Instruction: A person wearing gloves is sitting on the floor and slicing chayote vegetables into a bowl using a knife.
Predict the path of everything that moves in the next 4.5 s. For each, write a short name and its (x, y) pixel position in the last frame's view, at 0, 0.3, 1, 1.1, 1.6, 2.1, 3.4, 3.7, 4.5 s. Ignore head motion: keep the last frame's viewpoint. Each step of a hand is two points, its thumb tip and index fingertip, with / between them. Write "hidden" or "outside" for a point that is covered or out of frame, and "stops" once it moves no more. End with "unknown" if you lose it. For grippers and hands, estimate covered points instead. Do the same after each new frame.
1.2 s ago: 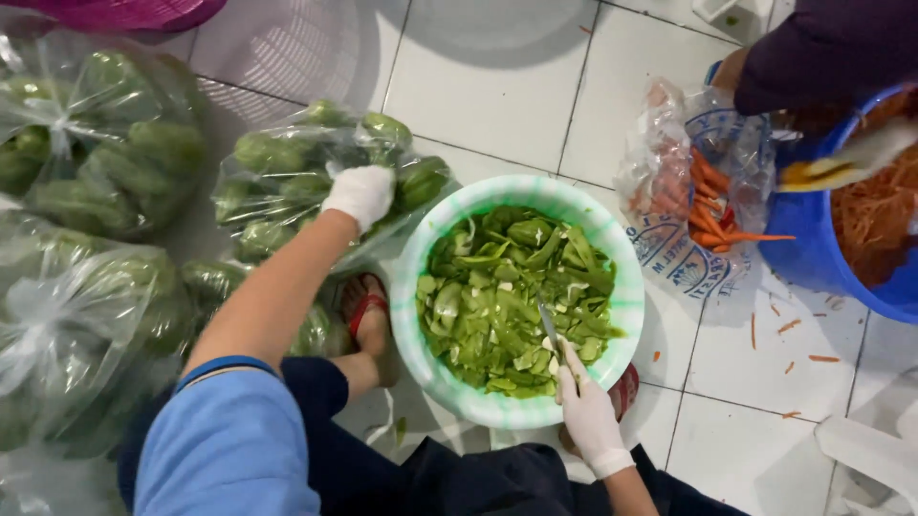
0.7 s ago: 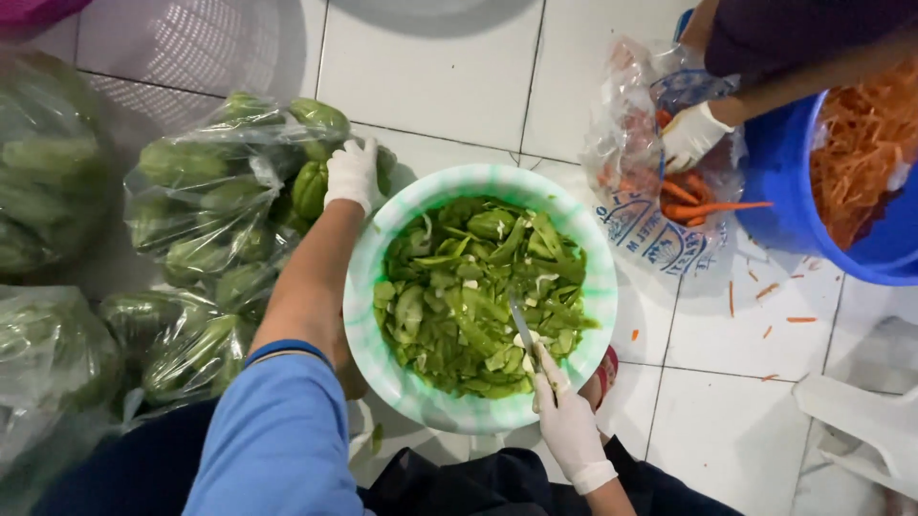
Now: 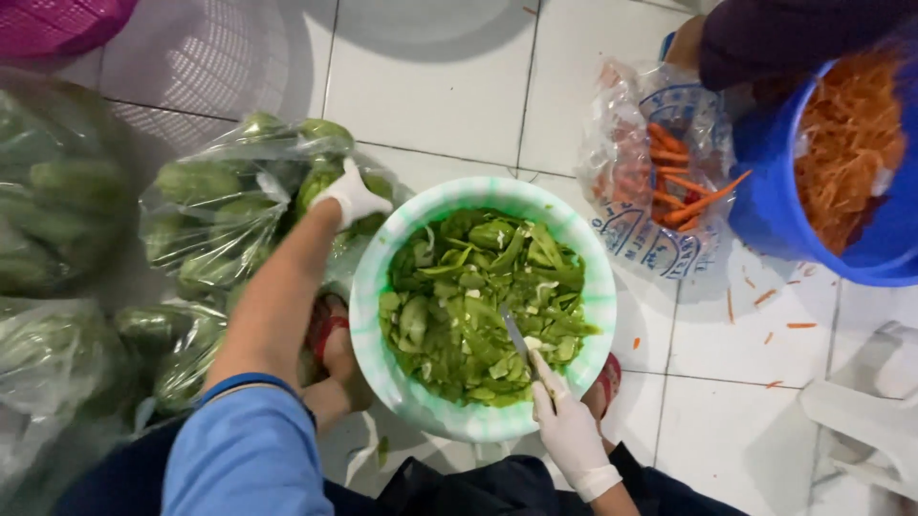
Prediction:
knife: (521, 345) (512, 352) (504, 349) (505, 350) (516, 357) (501, 350) (505, 356) (504, 359) (526, 359)
large green chayote: (372, 201) (343, 222) (427, 306) stops
ridged light green chayote: (317, 186) (310, 200) (299, 222) (295, 216) (454, 240) stops
green chayote: hidden hidden hidden hidden hidden hidden hidden (296, 229) (247, 228)
open clear plastic bag of chayotes: (258, 204) (258, 204) (258, 204) (258, 204) (258, 204) (248, 208) (258, 214) (262, 208) (259, 229)
left hand: (388, 210)/(343, 156) (367, 232)/(354, 165) (353, 226)/(335, 197) (367, 217)/(325, 192) (325, 207)/(320, 193) (272, 240)/(238, 176) (294, 244)/(307, 232) (277, 277)/(279, 277) (268, 246)/(200, 219)
right hand: (539, 387)/(533, 351) (532, 395)/(529, 356) (523, 391)/(520, 354) (524, 391)/(522, 354) (533, 399)/(532, 356) (520, 394)/(522, 356) (526, 402)/(528, 364) (524, 400)/(523, 363) (530, 411)/(533, 360)

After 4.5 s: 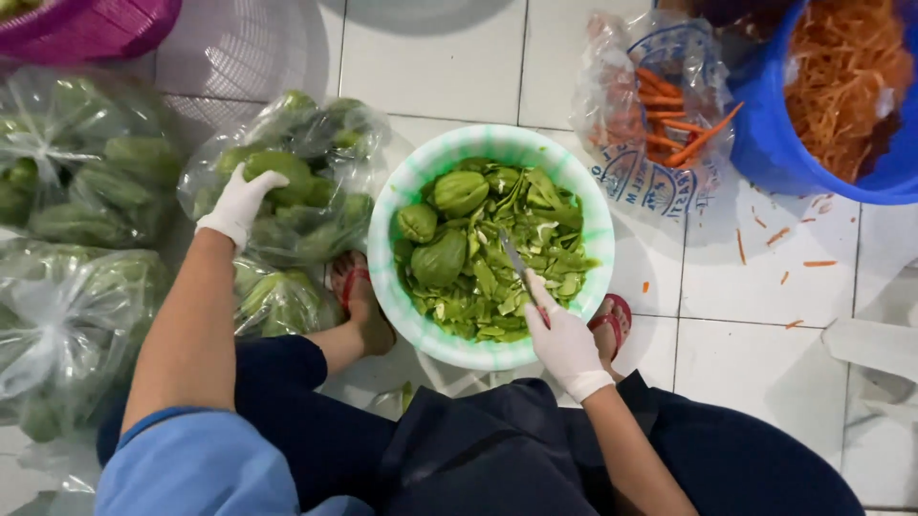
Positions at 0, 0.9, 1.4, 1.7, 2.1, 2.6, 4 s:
knife: (521, 268) (545, 305) (537, 274) (515, 289) (511, 292) stops
green chayote: (280, 175) (518, 314) (508, 275) (512, 276) (513, 279) stops
left hand: (296, 181)/(243, 170) (544, 372)/(519, 304) (536, 304)/(519, 261) (537, 323)/(517, 262) (539, 330)/(517, 264) (540, 330)/(516, 263) (542, 329)/(524, 275)
right hand: (526, 311)/(528, 272) (510, 302)/(537, 285) (558, 320)/(578, 271) (528, 333)/(552, 277) (526, 332)/(542, 280) stops

